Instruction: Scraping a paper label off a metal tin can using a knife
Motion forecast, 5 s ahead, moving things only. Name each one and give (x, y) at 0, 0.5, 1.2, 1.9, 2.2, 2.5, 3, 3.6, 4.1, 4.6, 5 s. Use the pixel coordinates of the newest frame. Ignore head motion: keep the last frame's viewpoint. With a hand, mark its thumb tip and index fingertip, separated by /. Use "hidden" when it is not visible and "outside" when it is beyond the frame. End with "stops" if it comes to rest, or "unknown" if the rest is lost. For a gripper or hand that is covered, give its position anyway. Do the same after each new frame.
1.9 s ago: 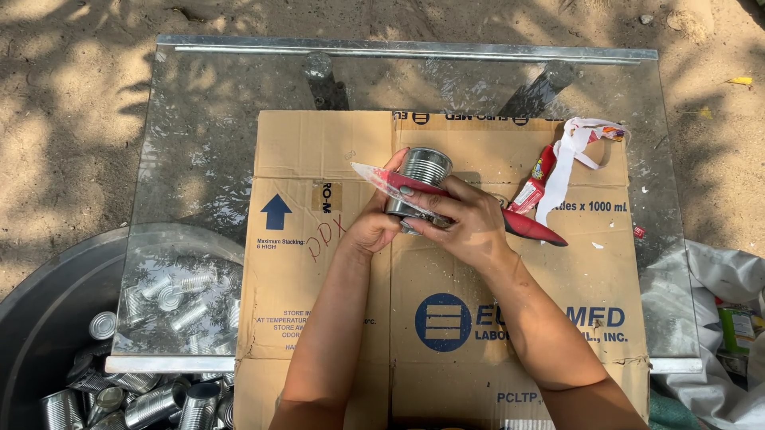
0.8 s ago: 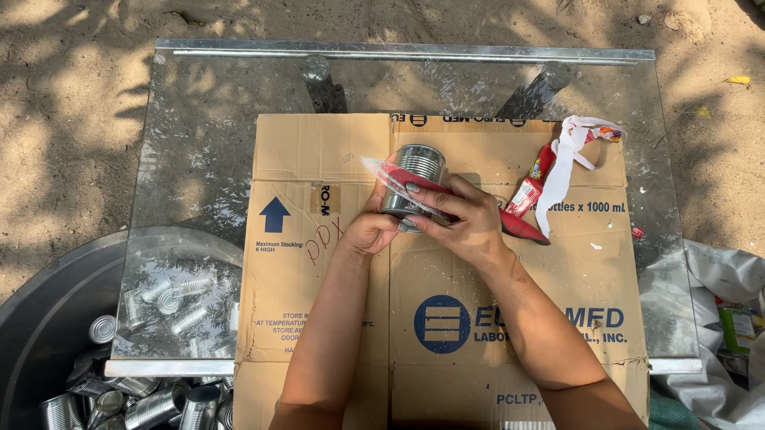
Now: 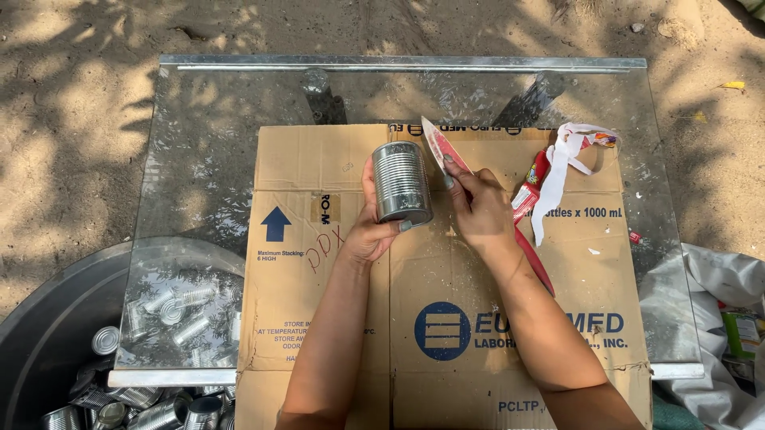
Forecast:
silver ribbed tin can: (400, 183) (401, 192) (406, 198) (410, 206) (405, 205) (400, 198) (398, 195) (399, 194) (396, 197) (400, 198) (401, 201)
red kitchen knife: (488, 208) (487, 211) (487, 211) (487, 211) (487, 211) (487, 211) (487, 211) (478, 213) (450, 199) (448, 195) (450, 205)
left hand: (410, 228)/(373, 155) (386, 195)/(367, 164) (397, 204)/(376, 172) (406, 218)/(391, 163) (398, 210)/(394, 165) (391, 198)/(388, 162) (387, 193)/(390, 163) (375, 184)/(393, 175) (370, 176)/(398, 177) (381, 177)/(407, 181) (381, 179)/(409, 182)
right hand: (450, 184)/(444, 165) (392, 228)/(421, 165) (439, 186)/(433, 174) (444, 186)/(436, 178) (424, 213)/(414, 168) (417, 213)/(395, 181) (410, 210)/(416, 174) (460, 191)/(461, 183) (392, 246)/(391, 189) (396, 235)/(392, 187) (389, 234)/(389, 198)

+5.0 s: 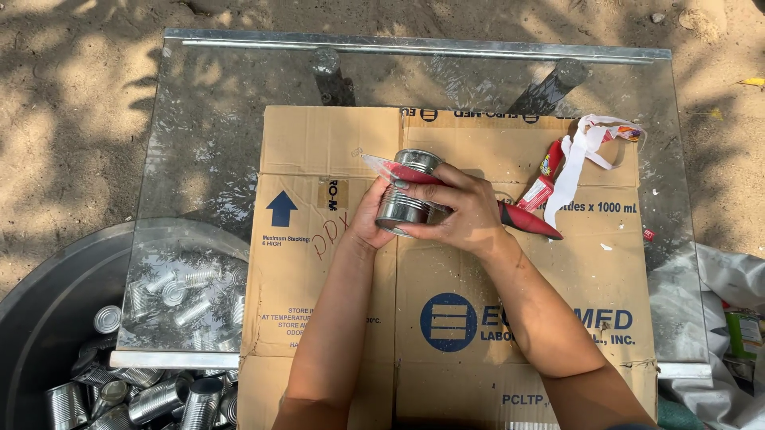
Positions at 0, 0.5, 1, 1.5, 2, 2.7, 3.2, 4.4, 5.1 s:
silver ribbed tin can: (409, 191) (416, 192) (415, 194) (416, 198) (416, 199) (415, 196) (405, 193) (438, 209) (424, 195)
red kitchen knife: (461, 197) (470, 191) (469, 197) (474, 196) (476, 198) (475, 200) (495, 195) (495, 205) (495, 205)
left hand: (389, 168)/(417, 171) (390, 168)/(412, 159) (393, 173)/(412, 172) (400, 171)/(421, 174) (400, 169)/(424, 174) (400, 169)/(423, 172) (384, 180)/(393, 147) (425, 216)/(432, 157) (412, 197)/(411, 144)
right hand: (397, 226)/(398, 188) (413, 239)/(412, 173) (413, 237)/(406, 188) (413, 234)/(409, 187) (415, 230)/(413, 188) (413, 229)/(411, 191) (447, 169)/(453, 149) (467, 163)/(444, 162) (456, 170)/(444, 152)

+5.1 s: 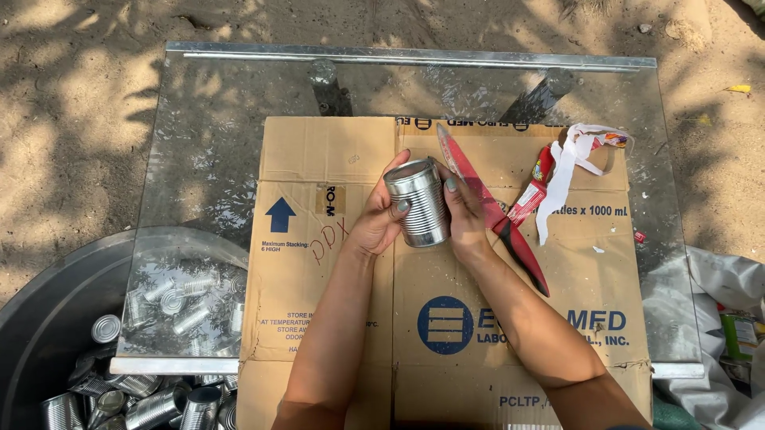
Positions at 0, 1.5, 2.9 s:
silver ribbed tin can: (418, 203) (381, 235) (264, 360)
left hand: (407, 205)/(405, 155) (341, 227)/(351, 217) (252, 377)/(254, 369)
right hand: (449, 179)/(437, 163) (422, 206)/(407, 217) (257, 358)/(265, 336)

